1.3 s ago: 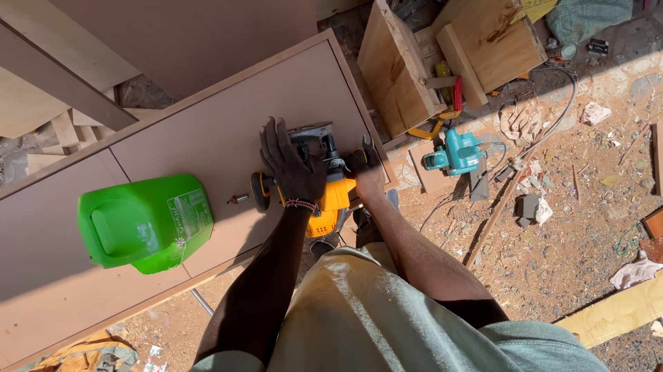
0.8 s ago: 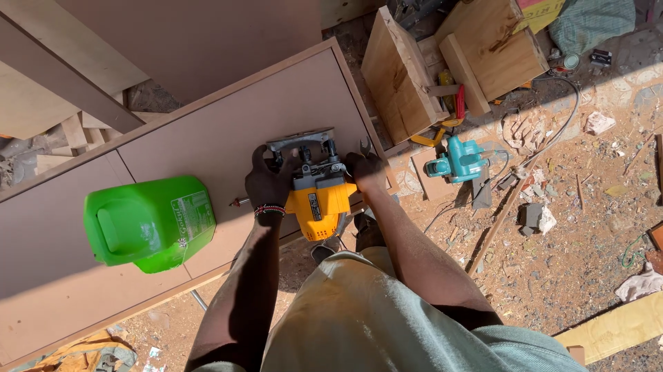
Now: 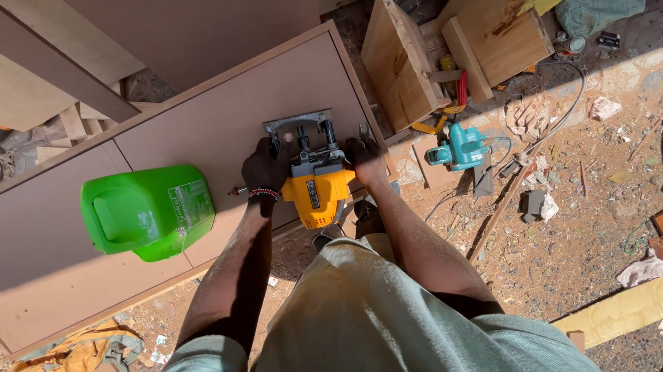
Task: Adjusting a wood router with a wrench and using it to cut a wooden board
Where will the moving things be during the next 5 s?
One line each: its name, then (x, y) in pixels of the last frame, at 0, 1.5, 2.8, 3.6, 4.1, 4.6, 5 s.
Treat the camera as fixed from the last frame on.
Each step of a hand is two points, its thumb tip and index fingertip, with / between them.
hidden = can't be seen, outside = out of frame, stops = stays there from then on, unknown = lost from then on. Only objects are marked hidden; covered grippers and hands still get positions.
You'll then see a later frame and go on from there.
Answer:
steel open-ended wrench: (366, 137) (296, 149) (297, 154) (330, 141) (271, 151) (257, 170) (269, 151)
left hand: (290, 138)/(276, 149) (291, 160)/(274, 163) (284, 161)/(259, 163) (289, 162)/(265, 163) (291, 163)/(270, 164) (288, 163)/(272, 164) (282, 165)/(272, 167)
right hand: (342, 150)/(348, 144) (314, 146)/(301, 145) (298, 158)/(298, 147) (346, 140)/(339, 137) (271, 146)/(276, 144) (241, 157)/(246, 157) (268, 137)/(268, 141)

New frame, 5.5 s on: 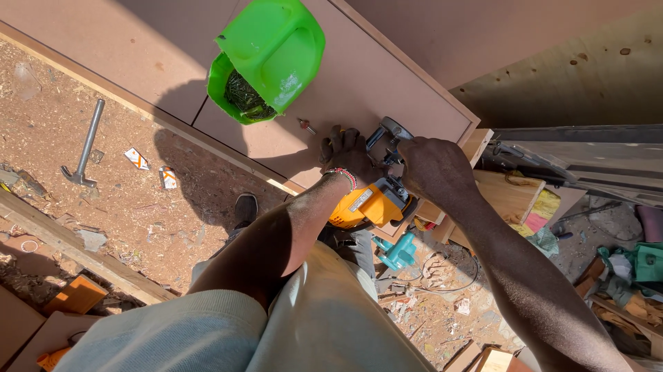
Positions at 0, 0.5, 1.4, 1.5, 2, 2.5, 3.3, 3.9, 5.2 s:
steel open-ended wrench: (397, 159) (397, 159) (399, 170) (399, 167) (397, 171) (398, 175) (401, 181) (444, 195) hidden
left hand: (382, 164)/(364, 149) (380, 164)/(363, 149) (381, 165)/(362, 145) (384, 164)/(365, 146) (389, 164)/(366, 144) (388, 163)/(362, 147) (391, 169)/(359, 144) stops
right hand: (400, 161)/(400, 150) (409, 176)/(413, 167) (399, 192)/(409, 191) (400, 189)/(408, 191) (401, 193)/(399, 200) (400, 202)/(399, 207) (410, 202)/(408, 189) (444, 203)/(433, 196) (375, 148)/(382, 158)

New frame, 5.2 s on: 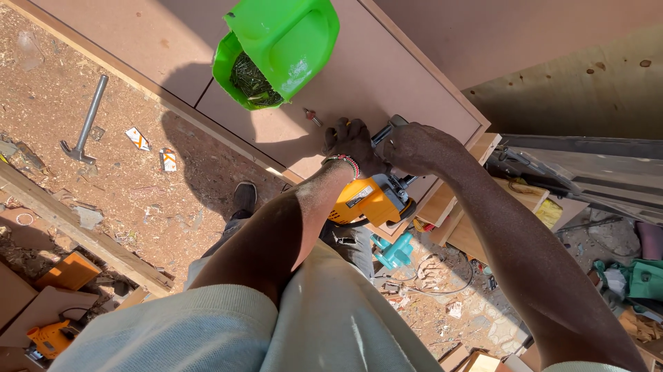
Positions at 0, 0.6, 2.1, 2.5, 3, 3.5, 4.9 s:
steel open-ended wrench: hidden (413, 182) hidden hidden hidden (480, 170) hidden
left hand: (385, 156)/(366, 135) (385, 163)/(364, 136) (393, 168)/(364, 131) (393, 169)/(365, 135) (393, 168)/(365, 135) (392, 166)/(363, 135) (366, 164)/(361, 137)
right hand: (383, 145)/(389, 156) (424, 209)/(419, 190) (396, 157)/(403, 180) (399, 175)/(397, 157) (397, 161)/(405, 175) (505, 141)/(486, 143) (356, 134)/(366, 135)

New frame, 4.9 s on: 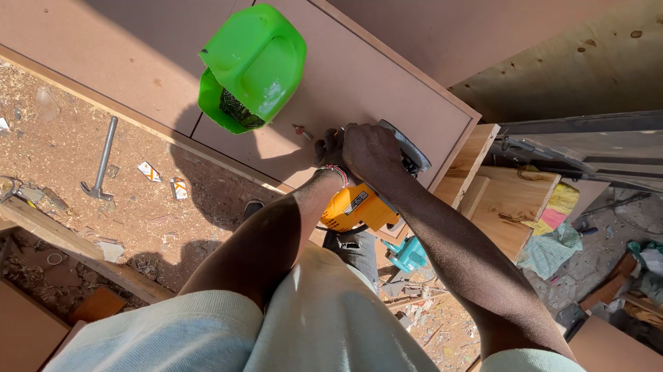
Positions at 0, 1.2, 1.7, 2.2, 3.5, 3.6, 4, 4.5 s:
steel open-ended wrench: hidden (400, 174) (405, 184) (426, 217) hidden hidden hidden hidden
left hand: (363, 172)/(355, 147) (385, 172)/(361, 145) (392, 166)/(364, 142) (390, 172)/(360, 145) stops
right hand: (348, 145)/(357, 145) (410, 185)/(400, 182) (424, 197)/(420, 198) (447, 231)/(445, 227) (395, 161)/(406, 165) (393, 166)/(408, 168) (389, 159)/(407, 166) (395, 170)/(408, 170)

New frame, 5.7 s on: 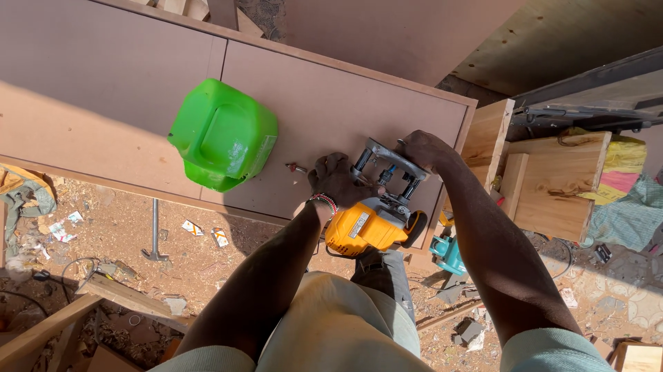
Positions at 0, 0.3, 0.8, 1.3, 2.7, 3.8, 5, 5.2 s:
steel open-ended wrench: hidden (404, 144) (437, 165) (433, 169) (437, 147) (377, 113) hidden hidden
blue straight router bit: (390, 172) (389, 173) (390, 172) (391, 171) (397, 112) hidden (351, 99) (351, 99)
red router bit: (294, 167) (294, 167) (294, 167) (294, 167) (294, 167) (327, 123) (398, 153) (398, 151)
right hand: (396, 147)/(398, 152) (393, 152)/(400, 158) (394, 156)/(404, 160) (393, 153)/(401, 159) (403, 101)/(403, 111) (325, 121)/(332, 115) (396, 160)/(386, 157) (396, 158)/(385, 158)

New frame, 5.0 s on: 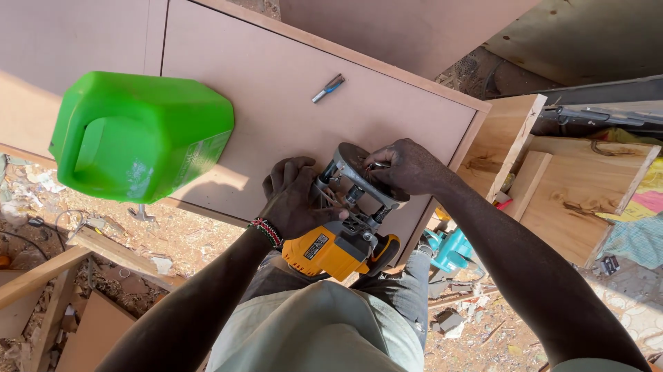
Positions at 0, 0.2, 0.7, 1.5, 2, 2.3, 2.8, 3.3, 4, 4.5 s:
yellow plunge router: (342, 222) (340, 223) (339, 224) (338, 225) (337, 226) (338, 227) (336, 226) (335, 229) (333, 223) (329, 230)
steel open-ended wrench: hidden hidden hidden hidden hidden hidden (457, 194) (377, 287) (348, 244) (331, 276)
red router bit: (374, 166) (373, 166) (379, 175) (366, 190) (366, 191) (367, 191) (357, 197) stops
left hand: (348, 217)/(321, 182) (347, 216)/(320, 183) (349, 218)/(325, 183) (344, 218)/(325, 185) (340, 217)/(324, 185) (342, 218)/(324, 184) (344, 219)/(322, 185) (343, 216)/(322, 185) (340, 209)/(323, 181) (333, 210)/(318, 188)
right hand: (371, 174)/(360, 168) (370, 173)/(358, 170) (380, 180)/(379, 188) (384, 183)/(376, 192) (386, 181)/(371, 186) (384, 180)/(373, 185) (483, 164)/(447, 151) (373, 295)/(363, 264) (335, 233)/(330, 216) (320, 260)/(316, 251)

